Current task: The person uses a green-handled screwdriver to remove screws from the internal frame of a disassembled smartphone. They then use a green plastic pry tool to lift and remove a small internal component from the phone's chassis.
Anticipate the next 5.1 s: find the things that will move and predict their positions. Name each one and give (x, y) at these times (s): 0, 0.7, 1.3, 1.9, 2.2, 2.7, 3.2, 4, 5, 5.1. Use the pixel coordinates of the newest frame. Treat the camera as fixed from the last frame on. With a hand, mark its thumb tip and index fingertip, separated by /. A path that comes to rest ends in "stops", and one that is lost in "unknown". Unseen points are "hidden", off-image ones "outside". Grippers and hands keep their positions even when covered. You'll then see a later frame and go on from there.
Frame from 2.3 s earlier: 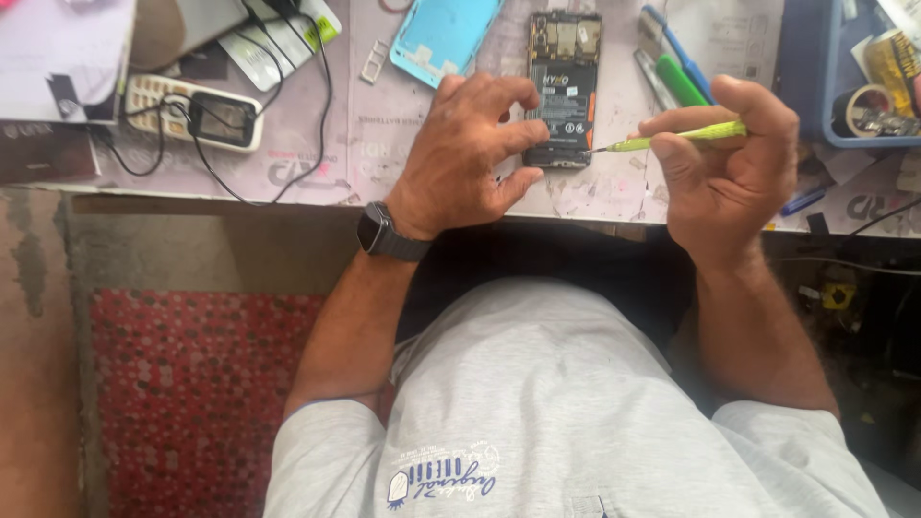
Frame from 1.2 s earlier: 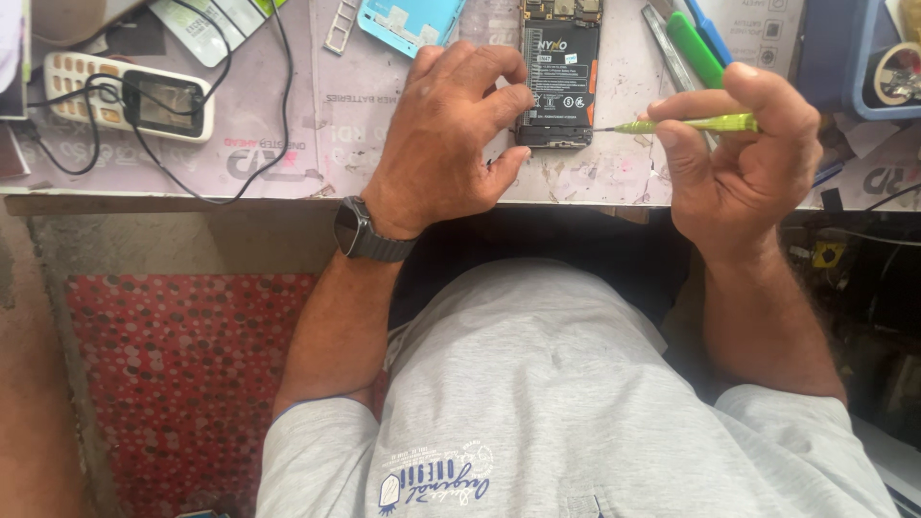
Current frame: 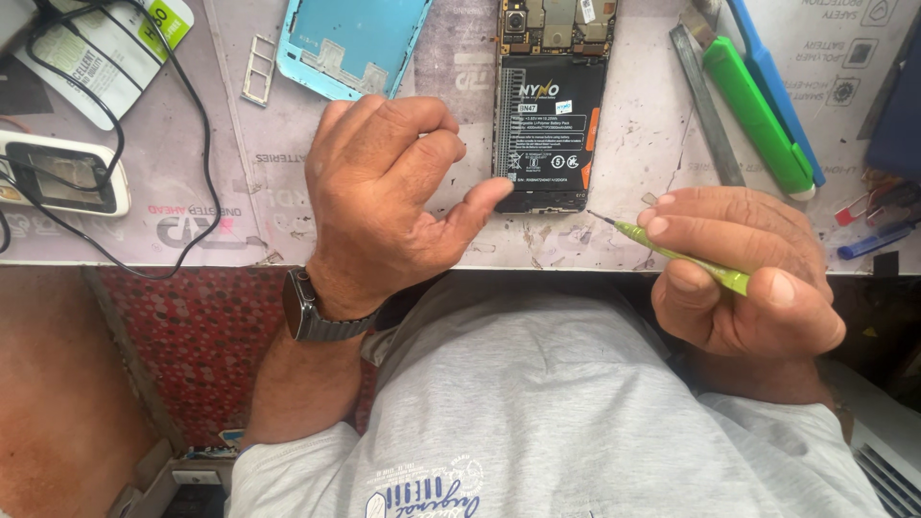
green-handled screwdriver: (676, 253) (661, 239) (655, 233) (632, 231) hidden hidden hidden (594, 251) (743, 167) (700, 137)
opened smartphone with black battery: (553, 101) (550, 100) (546, 96) (540, 89) (545, 87) (543, 86) (544, 101) (549, 110) (542, 117) (542, 117)
left hand: (508, 183)/(456, 155) (517, 187)/(461, 150) (519, 184)/(459, 146) (507, 184)/(460, 125) (513, 163)/(474, 119) (511, 159)/(478, 119) (508, 174)/(478, 134) (520, 189)/(496, 159) (431, 137)/(416, 137) (352, 135)/(345, 145)
right hand: (671, 260)/(768, 256) (659, 246)/(734, 225) (649, 242)/(726, 212) (613, 238)/(690, 230) (588, 238)/(616, 226) (584, 229)/(599, 200) (593, 239)/(615, 214) (588, 247)/(608, 231) (684, 153)/(716, 123) (676, 133)/(683, 98)

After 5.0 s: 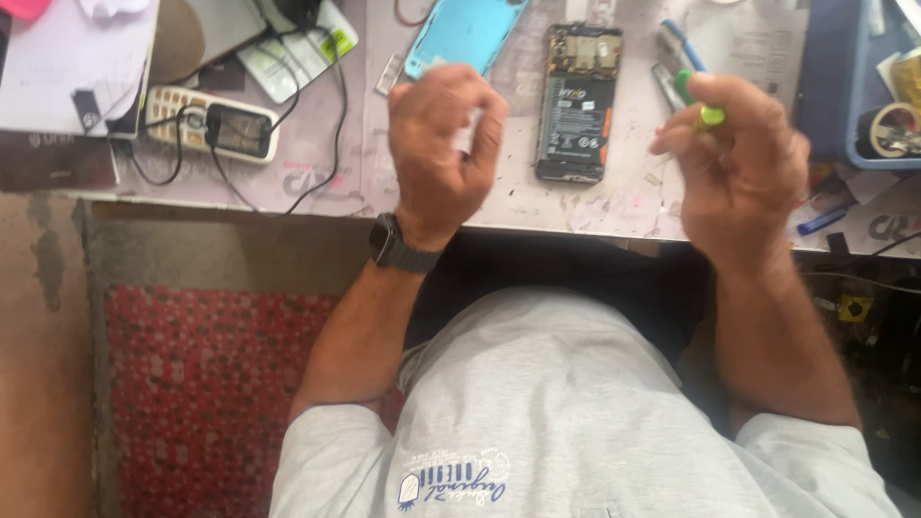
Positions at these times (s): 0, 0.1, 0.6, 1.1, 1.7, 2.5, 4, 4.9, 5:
green-handled screwdriver: (708, 118) (679, 106) (607, 131) (635, 62) (637, 47) (484, 87) (506, 134) (647, 119) (651, 120)
left hand: (506, 108)/(497, 105) (460, 95)/(453, 102) (421, 102)/(416, 105) (421, 114)/(414, 111) (412, 115)/(404, 112) (381, 112)/(377, 116) (371, 111)/(363, 115) (475, 125)/(432, 49) (473, 126)/(437, 48)
right hand: (671, 118)/(688, 88) (664, 108)/(667, 78) (580, 150)/(590, 109) (598, 94)/(615, 54) (602, 94)/(624, 41) (495, 62)/(474, 69) (514, 108)/(489, 114) (602, 127)/(620, 101) (604, 125)/(622, 104)

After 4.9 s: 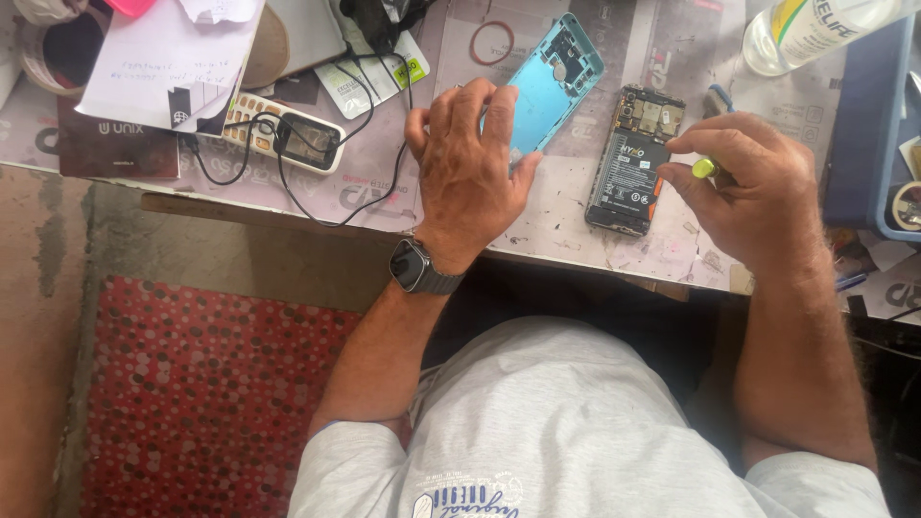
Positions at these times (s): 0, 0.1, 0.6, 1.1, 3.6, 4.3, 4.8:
green-handled screwdriver: (707, 170) (709, 171) (714, 193) (723, 203) hidden (889, 146) (866, 144)
opened smartphone with black battery: (633, 161) (633, 161) (633, 161) (633, 161) (657, 193) (725, 196) (720, 196)
light blue phone back cover: (544, 89) (551, 87) (559, 111) (558, 128) (569, 124) stops
left hand: (535, 158)/(511, 88) (534, 160)/(520, 87) (493, 161)/(513, 154) (496, 150)/(518, 149) (595, 244)/(609, 180) (610, 230)/(637, 179) (601, 228)/(626, 176)
right hand: (660, 173)/(683, 151) (661, 171)/(683, 155) (687, 146)/(704, 146) (691, 149)/(708, 151) (716, 150)/(722, 170) (805, 162)/(801, 135) (800, 158)/(795, 151)

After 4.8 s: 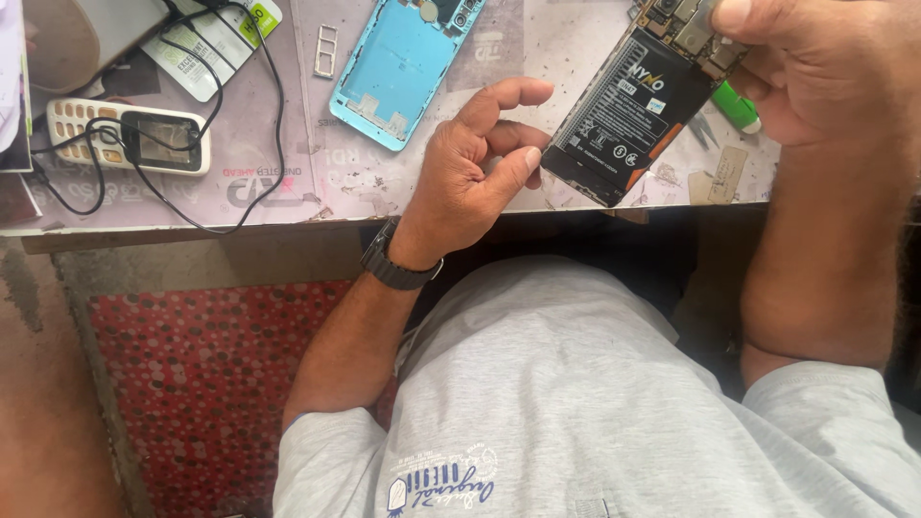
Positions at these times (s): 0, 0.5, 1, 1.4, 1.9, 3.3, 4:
green-handled screwdriver: outside outside (729, 11) (701, 69) (693, 69) (668, 83) (663, 85)
opened smartphone with black battery: (648, 89) (610, 90) (577, 108) (584, 109) (583, 106) (577, 100) (575, 103)
left hand: (525, 155)/(541, 87) (533, 149)/(546, 86) (546, 156)/(551, 99) stops
right hand: (737, 19)/(730, 12) (681, 20)/(695, 10) (658, 45)/(623, 22) (630, 121)/(612, 77) (624, 116)/(605, 71) (607, 119)/(598, 89) (604, 122)/(595, 92)

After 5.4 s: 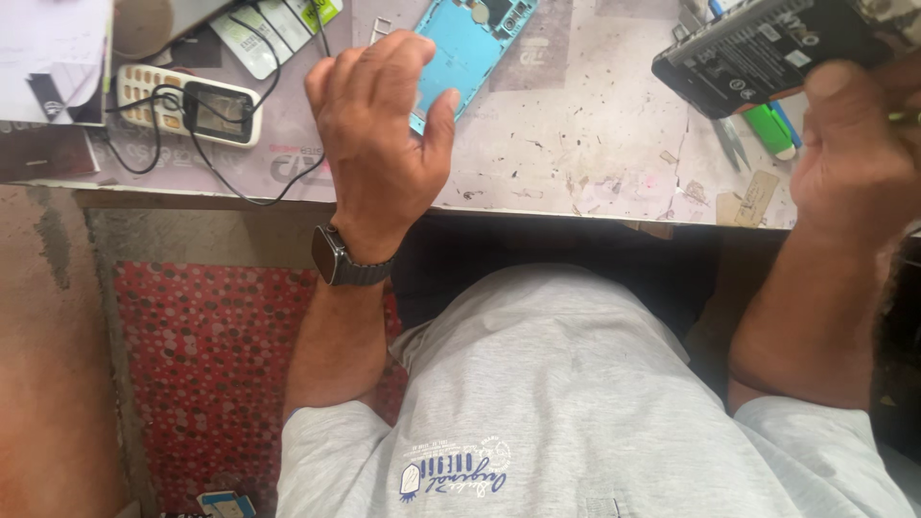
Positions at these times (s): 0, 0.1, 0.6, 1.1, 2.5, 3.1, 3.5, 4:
green-handled screwdriver: (865, 127) (880, 129) (774, 105) (760, 107) hidden hidden outside (712, 63)
opened smartphone with black battery: (792, 40) (774, 42) (686, 52) (675, 61) (825, 39) (902, 41) (796, 58) (616, 94)
light blue phone back cover: (468, 50) (468, 50) (460, 21) (457, 34) (332, 43) (450, 36) (468, 40) (468, 18)
left hand: (456, 97)/(424, 46) (469, 101)/(420, 36) (470, 98)/outside (413, 45)/(410, 20) (295, 24)/(293, 4) (421, 56)/(424, 3) (421, 60)/(431, 14) (436, 45)/(421, 5)
right hand: (826, 85)/(838, 91) (784, 92)/(805, 89) (694, 82)/(721, 56) (683, 81)/(710, 48) outside/(918, 118) outside (875, 56)/(896, 90) (642, 86)/(653, 40)

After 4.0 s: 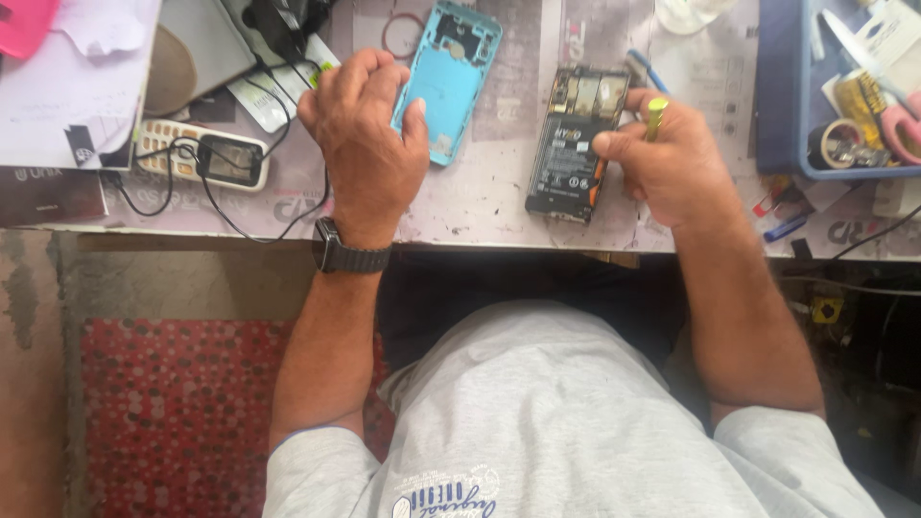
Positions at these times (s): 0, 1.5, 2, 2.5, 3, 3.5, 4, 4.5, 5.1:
green-handled screwdriver: (655, 118) (676, 126) (769, 101) (662, 113) (639, 131) (609, 156) stops
opened smartphone with black battery: (577, 144) (560, 156) stops
light blue phone back cover: (448, 83) (446, 87) (446, 88) (441, 77) (441, 77) (441, 77) (441, 77) (464, 70) (530, 0)
green plastic tool: hidden (659, 129) (735, 128) (699, 129) (648, 131) stops
blue toothbrush: (648, 72) (653, 101) (739, 95) (708, 99) (661, 104) stops
metal tweezers: hidden (643, 118) (722, 102) (681, 113) (623, 128) (535, 150) stops
left hand: (420, 106)/(407, 74) (435, 117)/(410, 91) (432, 117)/(410, 93) (416, 87)/(389, 82) (208, 111)/(253, 138) (221, 96)/(265, 125) (211, 92)/(263, 124) (226, 85)/(272, 118) (241, 75)/(280, 111)
right hand: (600, 138)/(605, 101) (641, 158)/(669, 120) (720, 128)/(751, 98) (660, 128)/(677, 119) (560, 133)/(562, 108) (442, 136)/(439, 107) (483, 50)/(466, 31) (473, 135)/outside outside

